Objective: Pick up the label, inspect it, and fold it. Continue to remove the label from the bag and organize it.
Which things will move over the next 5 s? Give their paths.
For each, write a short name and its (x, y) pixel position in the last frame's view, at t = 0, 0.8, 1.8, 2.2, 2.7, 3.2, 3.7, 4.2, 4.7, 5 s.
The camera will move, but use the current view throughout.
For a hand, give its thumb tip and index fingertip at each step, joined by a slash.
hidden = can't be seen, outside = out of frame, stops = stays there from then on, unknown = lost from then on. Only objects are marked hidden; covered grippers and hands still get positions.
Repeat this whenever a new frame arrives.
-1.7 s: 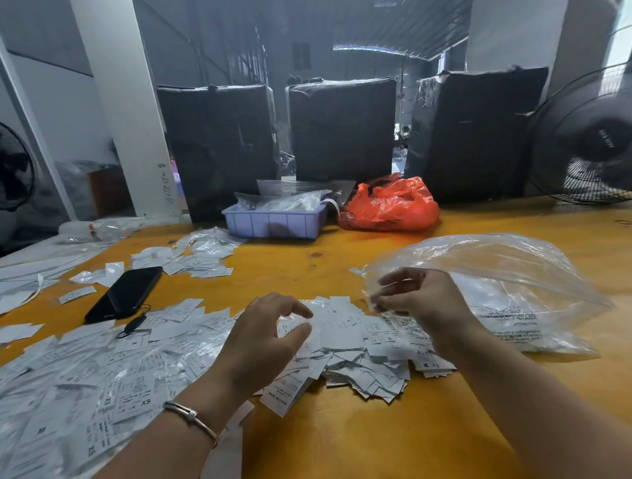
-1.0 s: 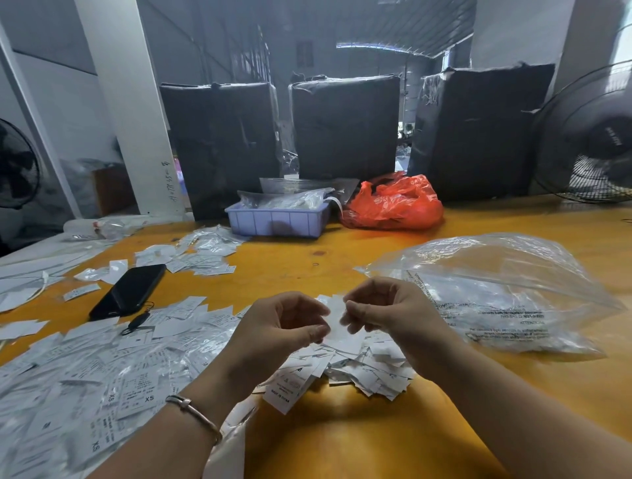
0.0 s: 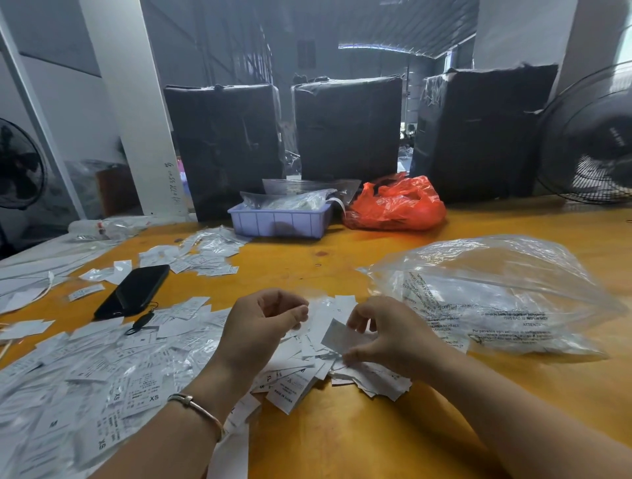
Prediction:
white printed garment label: (344, 339) (356, 297) (349, 329) (360, 284) (346, 290) (347, 305) (331, 313) (319, 345) hidden hidden
small clear plastic sleeve: (309, 301) (308, 314) (329, 339) (329, 329) (331, 335) (329, 336) (322, 335) (319, 345) hidden hidden
left hand: (305, 308)/(308, 305) (313, 321)/(298, 293) (345, 345)/(332, 344) (329, 330)/(328, 331) (337, 334)/(334, 331) (336, 330)/(333, 334) (331, 324)/(333, 328) (335, 328)/(333, 328) (276, 313)/(280, 323) (248, 332)/(257, 341)
right hand: (335, 356)/(344, 331) (356, 306)/(354, 277) (336, 319)/(338, 323) (360, 287)/(355, 251) (348, 295)/(348, 246) (353, 306)/(339, 279) (348, 300)/(340, 285) (329, 318)/(326, 318) (409, 288)/(399, 275) (449, 298)/(447, 294)

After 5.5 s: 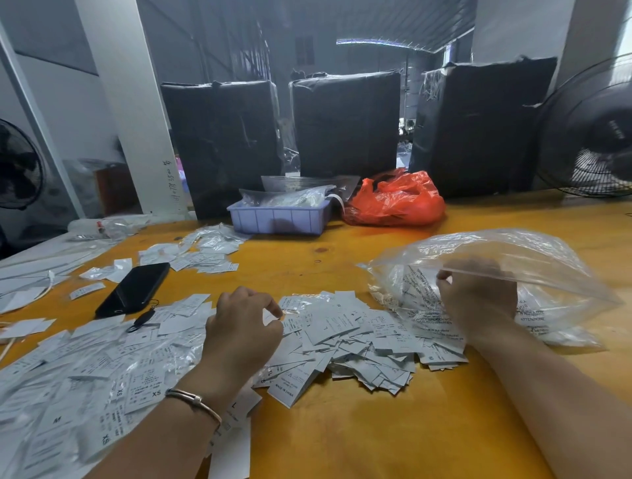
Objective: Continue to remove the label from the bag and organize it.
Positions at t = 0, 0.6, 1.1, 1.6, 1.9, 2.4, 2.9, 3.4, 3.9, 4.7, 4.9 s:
white printed garment label: hidden hidden hidden (349, 312) (340, 307) (344, 316) (353, 278) (361, 264) (353, 279) (355, 297) (356, 305)
small clear plastic sleeve: hidden (337, 316) (293, 289) (307, 307) (318, 322) (330, 340) (327, 327) (328, 323) (330, 323) (330, 329) (330, 333)
left hand: (275, 316)/(283, 310) (339, 326)/(335, 289) (296, 290)/(292, 298) (308, 297)/(303, 299) (331, 316)/(328, 316) (336, 331)/(329, 330) (325, 320)/(316, 321) (331, 320)/(328, 316) (332, 323)/(329, 317) (332, 325)/(329, 321) (336, 328)/(335, 327)
right hand: (450, 274)/(444, 284) (341, 315)/(340, 319) (325, 337)/(317, 305) (363, 309)/(342, 304) (346, 291)/(335, 304) (337, 317)/(337, 317) (357, 292)/(361, 235) (368, 269)/(367, 271) (361, 277)/(356, 275) (363, 293)/(353, 296) (359, 304)/(350, 308)

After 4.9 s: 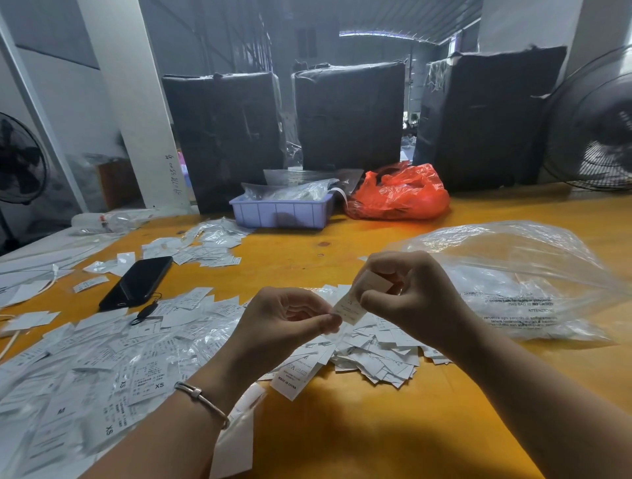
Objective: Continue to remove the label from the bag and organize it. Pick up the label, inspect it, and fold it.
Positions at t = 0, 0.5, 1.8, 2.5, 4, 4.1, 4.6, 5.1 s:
white printed garment label: (359, 297) (343, 296) (323, 324) hidden hidden hidden hidden hidden
small clear plastic sleeve: hidden hidden hidden hidden (302, 300) (302, 296) (311, 307) (318, 308)
left hand: (339, 321)/(338, 319) (337, 314)/(338, 314) (322, 303)/(327, 298) (239, 319)/(250, 326) (306, 299)/(298, 302) (304, 296)/(298, 300) (308, 311)/(306, 295) (320, 308)/(315, 292)
right hand: (363, 297)/(353, 300) (354, 280)/(349, 264) (362, 292)/(352, 295) (448, 287)/(459, 281) (332, 331)/(332, 295) (329, 335)/(329, 301) (332, 330)/(341, 311) (348, 316)/(357, 310)

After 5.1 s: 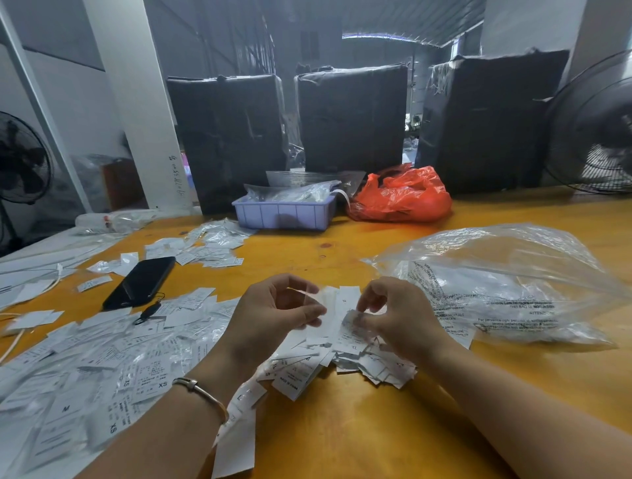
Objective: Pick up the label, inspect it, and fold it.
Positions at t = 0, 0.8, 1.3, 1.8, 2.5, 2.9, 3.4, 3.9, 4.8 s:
white printed garment label: (353, 332) (343, 278) (341, 290) (338, 305) (329, 345) (282, 326) hidden hidden hidden
small clear plastic sleeve: (320, 309) (330, 318) (330, 320) (330, 328) (329, 345) (282, 326) hidden hidden hidden
left hand: (322, 309)/(318, 293) (332, 317)/(327, 302) (332, 319)/(329, 305) (333, 322)/(334, 309) (335, 318)/(336, 298) (282, 297)/(296, 293) (238, 318)/(259, 324) (272, 305)/(288, 309) (330, 313)/(325, 317)
right hand: (350, 317)/(359, 311) (367, 268)/(363, 264) (363, 280)/(359, 276) (350, 290)/(346, 272) (334, 309)/(328, 309) (406, 283)/(401, 290) (455, 291)/(459, 285) (457, 268)/(453, 283) (338, 311)/(340, 311)

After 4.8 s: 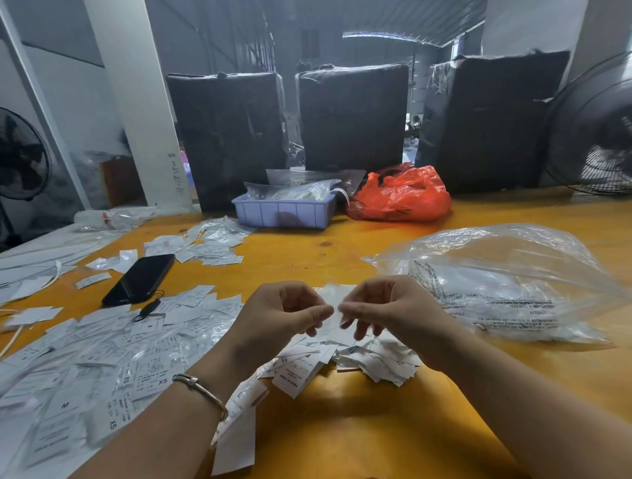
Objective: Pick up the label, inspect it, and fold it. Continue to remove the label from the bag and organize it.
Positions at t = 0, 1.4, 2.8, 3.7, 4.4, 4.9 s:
white printed garment label: hidden hidden hidden (361, 263) (348, 276) (354, 298)
small clear plastic sleeve: (336, 315) (337, 309) (311, 288) (326, 304) (333, 314) (336, 322)
left hand: (330, 311)/(325, 315) (335, 311)/(328, 320) (318, 287)/(313, 293) (336, 307)/(324, 307) (340, 311)/(329, 309) (345, 317)/(335, 313)
right hand: (339, 309)/(341, 309) (345, 300)/(348, 293) (344, 344)/(340, 324) (365, 274)/(369, 245) (354, 273)/(353, 270) (370, 287)/(360, 290)

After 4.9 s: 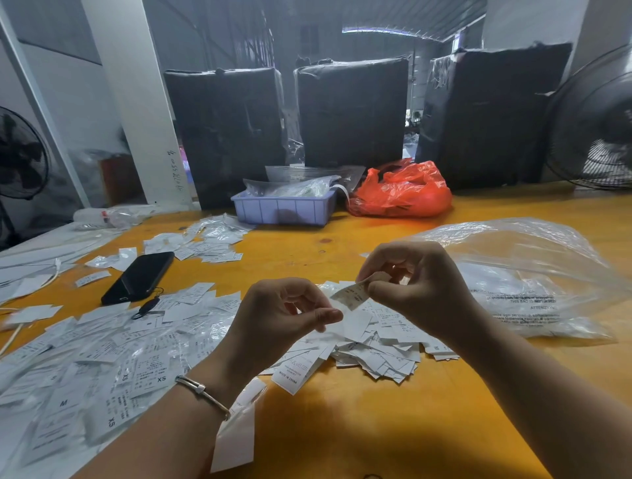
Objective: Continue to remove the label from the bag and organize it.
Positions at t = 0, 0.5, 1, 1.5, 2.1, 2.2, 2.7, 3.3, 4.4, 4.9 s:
white printed garment label: (353, 294) (344, 286) (336, 300) (328, 319) hidden hidden hidden hidden hidden hidden
small clear plastic sleeve: hidden hidden hidden hidden hidden hidden hidden hidden (351, 301) (305, 272)
left hand: (344, 314)/(334, 310) (338, 304)/(332, 309) (338, 310)/(339, 305) (337, 313)/(337, 307) (284, 288)/(294, 287) (266, 288)/(281, 291) (249, 299)/(273, 298) (270, 305)/(294, 299) (344, 321)/(341, 296) (307, 279)/(300, 288)
right hand: (369, 283)/(359, 286) (355, 278)/(349, 263) (353, 282)/(342, 271) (350, 291)/(336, 291) (444, 271)/(433, 269) (459, 277)/(451, 263) (464, 276)/(456, 271) (452, 279)/(459, 279) (354, 290)/(340, 285) (340, 333)/(348, 310)

